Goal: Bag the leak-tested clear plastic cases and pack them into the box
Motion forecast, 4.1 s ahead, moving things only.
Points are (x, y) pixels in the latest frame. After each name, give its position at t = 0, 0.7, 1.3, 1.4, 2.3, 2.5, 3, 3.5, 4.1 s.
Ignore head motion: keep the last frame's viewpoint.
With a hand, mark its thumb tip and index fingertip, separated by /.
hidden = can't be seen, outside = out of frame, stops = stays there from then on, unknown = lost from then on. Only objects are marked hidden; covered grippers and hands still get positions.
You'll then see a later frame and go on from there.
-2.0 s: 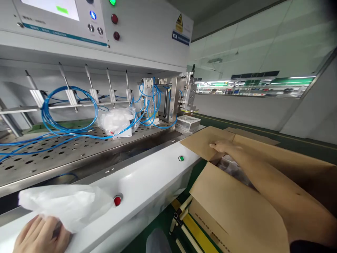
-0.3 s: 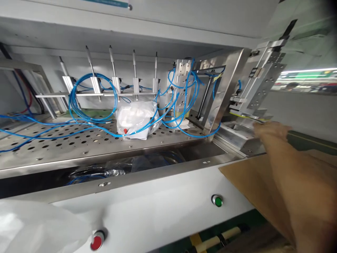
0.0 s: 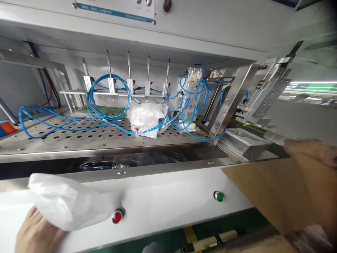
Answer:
white translucent bag: hidden (41, 137) (91, 204) (97, 201) (102, 202) (95, 207) (93, 208) (83, 207) (78, 207)
clear plastic case: (247, 142) (248, 167) (154, 217) (133, 247) (143, 195) (144, 196) (147, 189) (137, 201) (138, 195)

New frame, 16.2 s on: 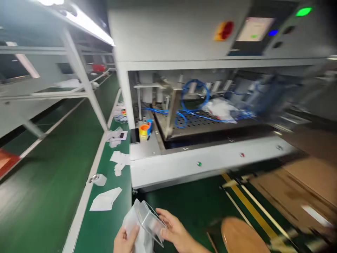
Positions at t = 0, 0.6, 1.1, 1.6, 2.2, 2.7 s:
white translucent bag: (137, 228) outside hidden hidden outside outside
clear plastic case: (152, 222) outside hidden hidden outside outside
left hand: (136, 227)/(133, 225) outside unknown
right hand: (163, 236)/(153, 212) outside unknown

